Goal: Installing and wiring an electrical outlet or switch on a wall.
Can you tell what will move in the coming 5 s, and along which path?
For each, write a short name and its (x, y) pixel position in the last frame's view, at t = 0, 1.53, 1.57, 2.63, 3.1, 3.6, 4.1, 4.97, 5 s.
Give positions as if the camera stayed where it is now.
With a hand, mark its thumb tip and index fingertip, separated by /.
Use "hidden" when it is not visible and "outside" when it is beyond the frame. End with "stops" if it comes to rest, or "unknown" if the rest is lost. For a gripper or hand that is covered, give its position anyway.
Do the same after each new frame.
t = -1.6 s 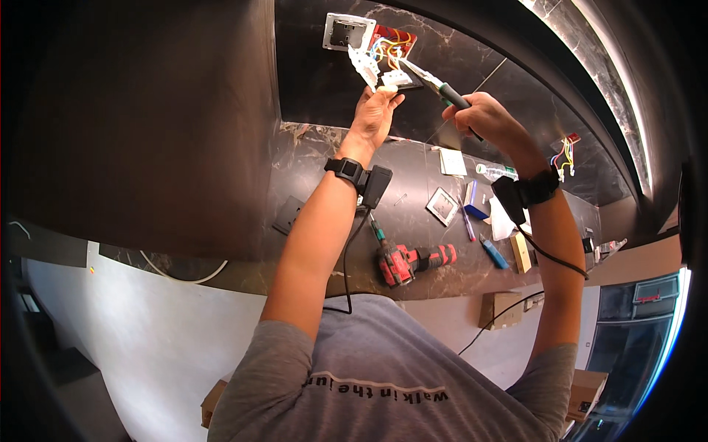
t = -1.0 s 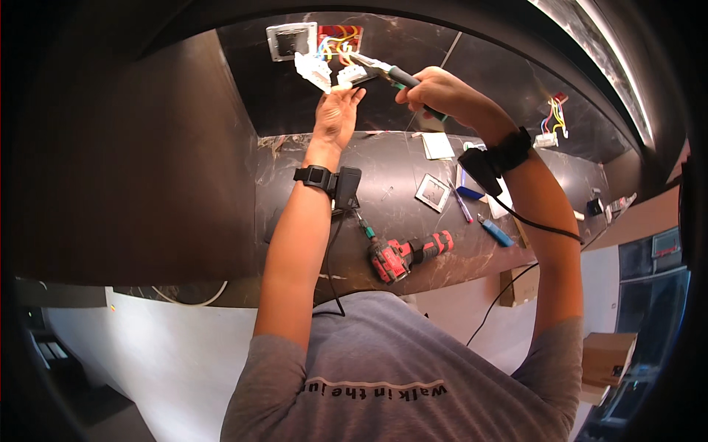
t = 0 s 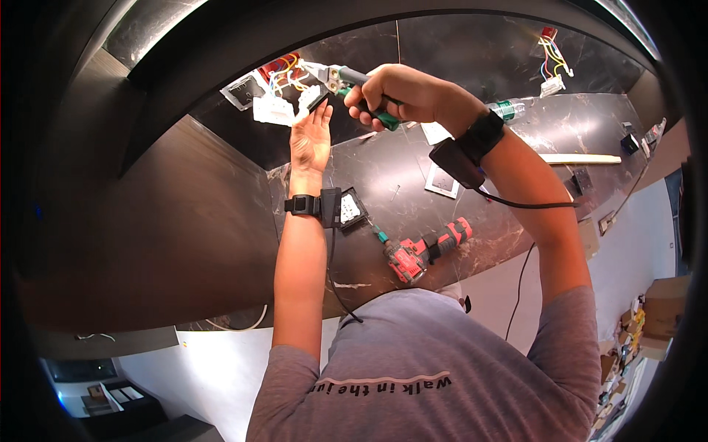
green-handled needle-nose pliers: (347, 83) (355, 105) (354, 104) (340, 90) (343, 96) (332, 109) (283, 146) (303, 148) (308, 146)
white switch module: (273, 110) (283, 105) (283, 106) (287, 104) (289, 103) (277, 106) (264, 107) (269, 108) (271, 109)
dark-faced socket with white back: (314, 98) (320, 97) (319, 97) (319, 96) (321, 95) (314, 93) (299, 89) (305, 91) (307, 92)
left hand: (303, 113)/(309, 97) (314, 111)/(316, 97) (314, 111)/(316, 97) (317, 109)/(314, 97) (319, 108)/(315, 98) (306, 110)/(312, 97) (288, 109)/(306, 95) stops
right hand: (368, 105)/(351, 110) (382, 129)/(366, 130) (382, 129)/(366, 130) (374, 100)/(373, 100) (374, 114)/(373, 115) (363, 138)/(358, 141) (312, 177)/(305, 161) (309, 187)/(289, 168) (314, 187)/(294, 173)

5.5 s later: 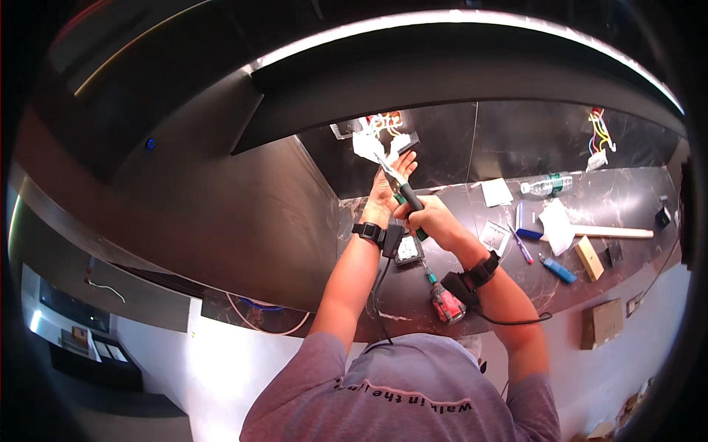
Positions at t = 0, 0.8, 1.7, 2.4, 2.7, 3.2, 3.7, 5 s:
green-handled needle-nose pliers: (402, 191) (424, 183) (422, 180) (419, 184) (415, 174) (413, 186) (410, 183) (441, 153)
white switch module: (367, 146) (392, 137) (409, 130) (387, 137) (385, 136) (386, 139) (384, 139) (377, 141)
dark-faced socket with white back: (405, 144) (411, 140) (421, 134) (410, 140) (407, 140) (408, 140) (408, 139) (403, 143)
left hand: (392, 159)/(403, 149) (413, 148)/(415, 137) (418, 141)/(417, 133) (405, 153)/(408, 142) (405, 152)/(406, 142) stops
right hand: (412, 223)/(398, 218) (436, 211)/(428, 206) (438, 210)/(425, 202) (432, 218)/(422, 210) (430, 209)/(418, 203) (426, 218)/(414, 210) (424, 216)/(413, 209) (468, 178)/(454, 178)

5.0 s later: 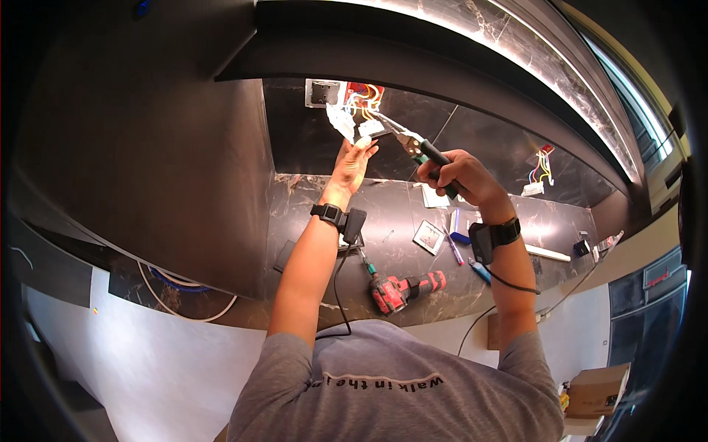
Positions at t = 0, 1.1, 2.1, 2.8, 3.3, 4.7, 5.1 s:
green-handled needle-nose pliers: (421, 149) (426, 140) (417, 151) (430, 194) (416, 159) (374, 138) (369, 138)
left hand: (366, 142)/(364, 129) (361, 142)/(362, 129) (355, 139)/(360, 131) (321, 129)/(332, 122) (318, 113)/(334, 113) (336, 109)/(352, 118) (337, 109)/(349, 118)
right hand: (444, 179)/(427, 176) (451, 165)/(438, 164) (427, 171)/(426, 163) (433, 219)/(427, 216) (432, 189)/(422, 189) (373, 157)/(373, 152) (375, 158)/(372, 158)

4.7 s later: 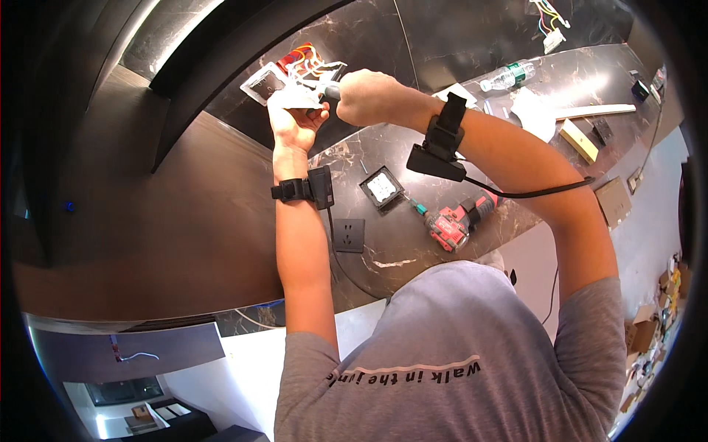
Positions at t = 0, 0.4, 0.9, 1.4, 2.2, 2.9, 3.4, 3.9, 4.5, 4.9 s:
green-handled needle-nose pliers: (331, 91) (325, 95) (351, 79) (335, 55) (337, 55) (333, 88) (327, 92) (326, 95) (324, 97) (362, 61)
left hand: (288, 89)/(310, 84) (288, 89)/(305, 87) (289, 88)/(307, 90) (289, 90)/(309, 92) (292, 88)/(310, 91) (295, 89)/(309, 93) (292, 88)/(306, 92) (280, 87)/(296, 89) (274, 87)/(295, 87) (280, 89)/(302, 89)
right hand: (339, 110)/(343, 103) (341, 110)/(344, 110) (388, 97)/(393, 101) (374, 60)/(374, 65) (367, 69)/(369, 73) (347, 109)/(361, 113) (336, 109)/(345, 110) (341, 118)/(346, 119) (341, 123)/(345, 126) (390, 90)/(391, 92)

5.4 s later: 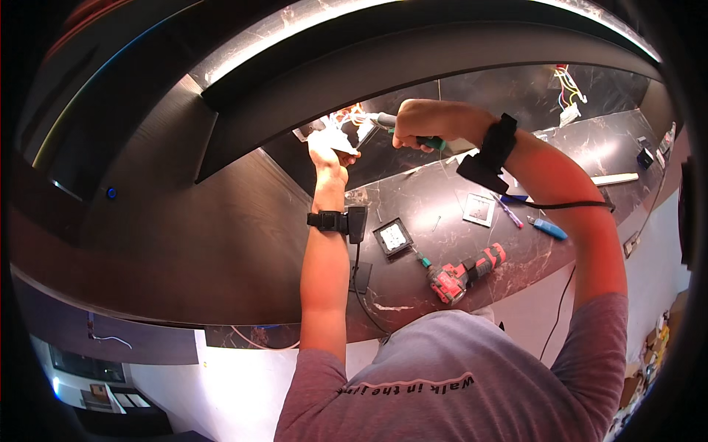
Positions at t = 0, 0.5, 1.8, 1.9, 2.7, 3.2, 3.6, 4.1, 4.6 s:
green-handled needle-nose pliers: (386, 122) (375, 151) (387, 115) (386, 116) (365, 139) (372, 140) (374, 133) (400, 122) (372, 123)
left hand: (320, 129)/(338, 136) (322, 128)/(342, 134) (311, 130)/(335, 129) (312, 130)/(336, 127) (311, 121)/(330, 121) (310, 122)/(327, 117) (307, 125)/(322, 117) (314, 119)/(325, 108) (314, 117)/(324, 105)
right hand: (410, 145)/(407, 153) (388, 174)/(390, 176) (412, 137)/(406, 142) (409, 138)/(403, 144) (366, 160)/(370, 158) (375, 166)/(377, 165) (388, 163)/(396, 169) (406, 142)/(405, 150) (384, 141)/(384, 150)

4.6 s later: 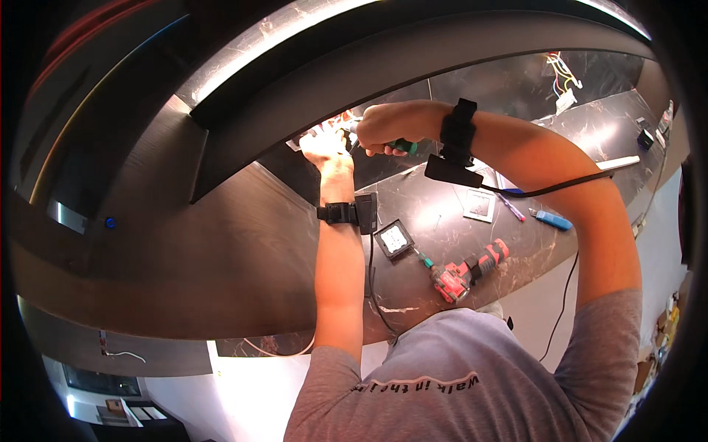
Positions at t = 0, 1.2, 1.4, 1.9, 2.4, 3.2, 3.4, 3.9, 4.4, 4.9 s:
green-handled needle-nose pliers: (356, 131) (456, 233) (451, 232) (461, 235) stops
red cordless drill: (462, 276) (462, 276) (462, 276) (457, 277) (484, 194) (396, 169) (390, 173) (390, 173) (390, 169) (395, 161)
left hand: (303, 127)/(312, 113) (309, 130)/(317, 118) (305, 131)/(313, 114) (302, 133)/(317, 125) (302, 133)/(314, 128) (304, 135)/(314, 136) (304, 139)/(315, 140) stops
right hand: (372, 146)/(373, 155) (470, 246)/(471, 233) (465, 249)/(468, 233) (465, 283)/(447, 262) (473, 228)/(462, 196) (399, 194)/(397, 172) (398, 194)/(393, 170) (394, 192)/(394, 170) (393, 190)/(393, 170) (389, 189)/(387, 169)

